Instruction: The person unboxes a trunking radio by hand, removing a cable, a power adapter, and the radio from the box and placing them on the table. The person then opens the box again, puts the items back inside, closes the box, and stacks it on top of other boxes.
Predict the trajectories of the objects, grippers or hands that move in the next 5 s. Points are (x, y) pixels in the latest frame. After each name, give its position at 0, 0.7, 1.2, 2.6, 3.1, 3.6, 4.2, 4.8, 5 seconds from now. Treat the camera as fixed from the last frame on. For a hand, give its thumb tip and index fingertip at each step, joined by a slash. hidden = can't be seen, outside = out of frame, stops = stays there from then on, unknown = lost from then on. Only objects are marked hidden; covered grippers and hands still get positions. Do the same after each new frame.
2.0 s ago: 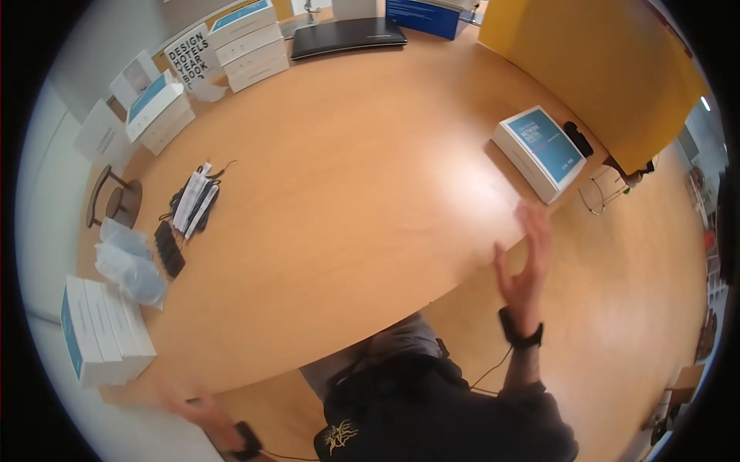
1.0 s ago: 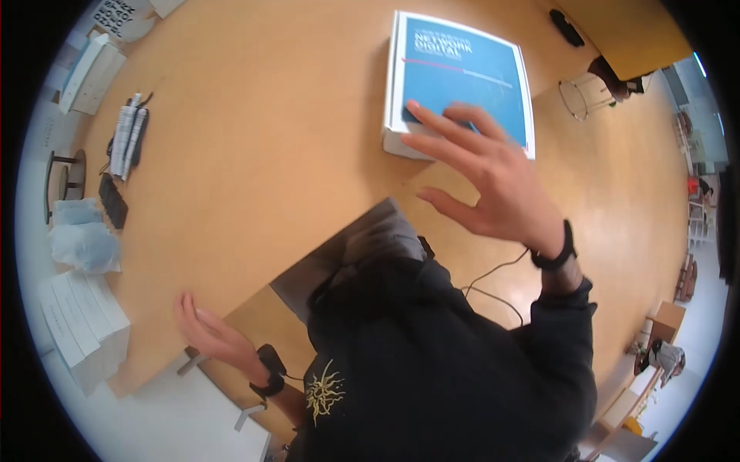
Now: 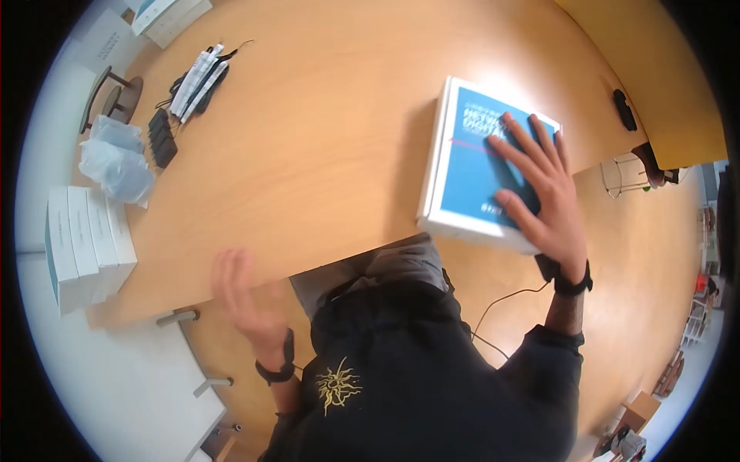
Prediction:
blue and white radio box: (495, 165) (397, 225) (385, 205) (394, 204) stops
black cable bundle with white sleeve: hidden hidden (386, 160) (401, 146) (195, 50) (208, 68) (212, 65) stops
black power adapter: hidden hidden (365, 242) (365, 242) (365, 242) (365, 242) (262, 193) (174, 147) (172, 166)
left hand: (272, 273)/(246, 250) (360, 344)/(311, 301) (346, 360)/(155, 254) (358, 173)/(357, 164) (192, 71)/(183, 68) (192, 91)/(183, 74) (369, 265)/(371, 221) (188, 151)/(175, 124) (182, 162)/(165, 164)
right hand: (498, 193)/(493, 143) (523, 188)/(497, 162) (512, 223)/(502, 155) (497, 141)/(492, 116) (495, 141)/(492, 118) (488, 142)/(488, 120) stops

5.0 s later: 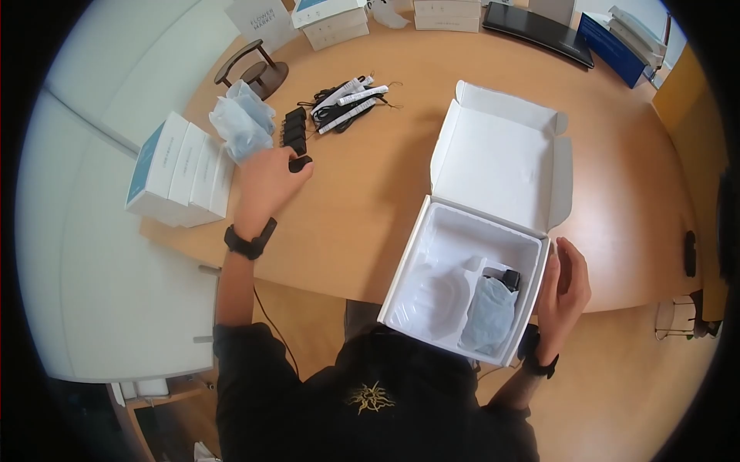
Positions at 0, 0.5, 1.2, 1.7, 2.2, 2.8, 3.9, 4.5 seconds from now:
black radio in plastic bag: (491, 312) (491, 312) (491, 312) (491, 312) (495, 320) (492, 326) (484, 326) (504, 333)
left hand: (310, 166)/(293, 159) (307, 161)/(280, 156) (315, 151)/(285, 156) (470, 342)/(500, 287) (489, 334)/(497, 279) (486, 339)/(501, 287) (486, 340)/(508, 276) (470, 358)/(523, 296)
right hand: (557, 258)/(563, 242) (557, 258)/(561, 244) (555, 260)/(561, 245) (553, 259)/(561, 245) (555, 259)/(563, 244) (554, 259)/(562, 245) (555, 279)/(566, 250) (535, 284)/(543, 257)

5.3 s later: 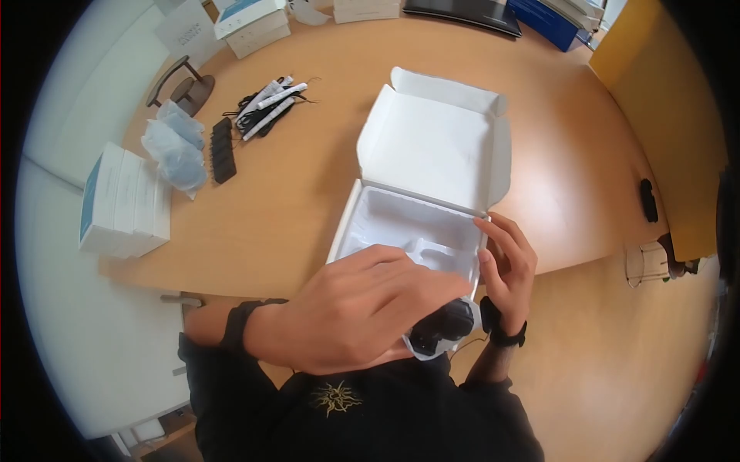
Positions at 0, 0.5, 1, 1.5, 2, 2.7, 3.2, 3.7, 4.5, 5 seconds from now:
blue and white radio box: (408, 260) (408, 260) (408, 260) (408, 260) (406, 262) (410, 263) (414, 261) (418, 265) (416, 273) (424, 265)
black radio in plastic bag: (439, 327) (269, 233) (184, 208) (184, 194) stops
left hand: (424, 341)/(468, 275) (288, 258)/(247, 219) (200, 221)/(172, 193) (196, 207)/(175, 180) (325, 319)/(306, 244) (351, 326)/(339, 261) (363, 324)/(319, 221) (365, 331)/(344, 228) (333, 337)/(327, 301) (326, 322)/(331, 309)
right hand: (477, 253)/(480, 223) (483, 246)/(481, 223) (485, 246)/(481, 221) (483, 246)/(482, 221) (479, 251)/(504, 206) (475, 257)/(516, 194) (501, 250)/(509, 231) (505, 242)/(500, 214) (485, 319)/(482, 290) (446, 339)/(486, 297)

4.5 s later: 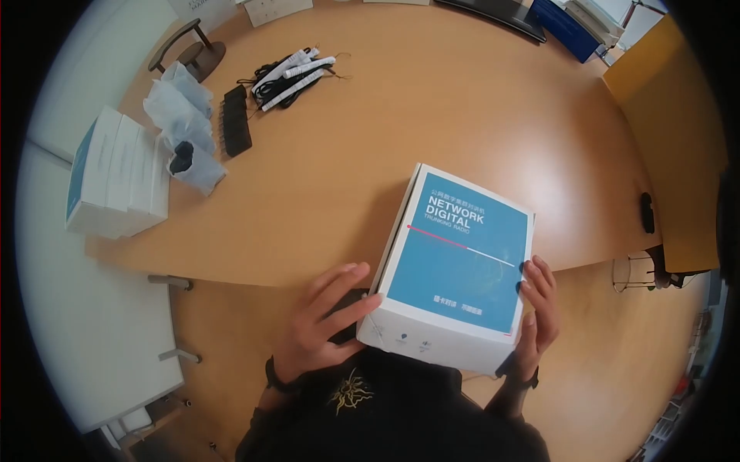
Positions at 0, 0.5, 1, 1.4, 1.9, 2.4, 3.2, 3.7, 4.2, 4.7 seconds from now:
blue and white radio box: (453, 264) (454, 257) (459, 258) (456, 253) (450, 238) (436, 230) (426, 221) (440, 220) (446, 225) (284, 211)
left hand: (367, 331)/(376, 295) (356, 314)/(371, 302) (357, 329)/(370, 317) (361, 318)/(371, 305) (356, 301)/(369, 291) (373, 300)/(364, 251) (375, 296)/(373, 246) (367, 274)/(376, 249) (405, 299)/(421, 268) (236, 329)/(217, 341)
right hand: (521, 311)/(518, 283) (469, 331)/(518, 290) (471, 348)/(496, 335) (484, 339)/(503, 325) (474, 322)/(508, 310) (473, 315)/(496, 306) (473, 312)/(497, 304) (472, 299)/(496, 272) (487, 304)/(510, 278) (530, 314)/(537, 266)

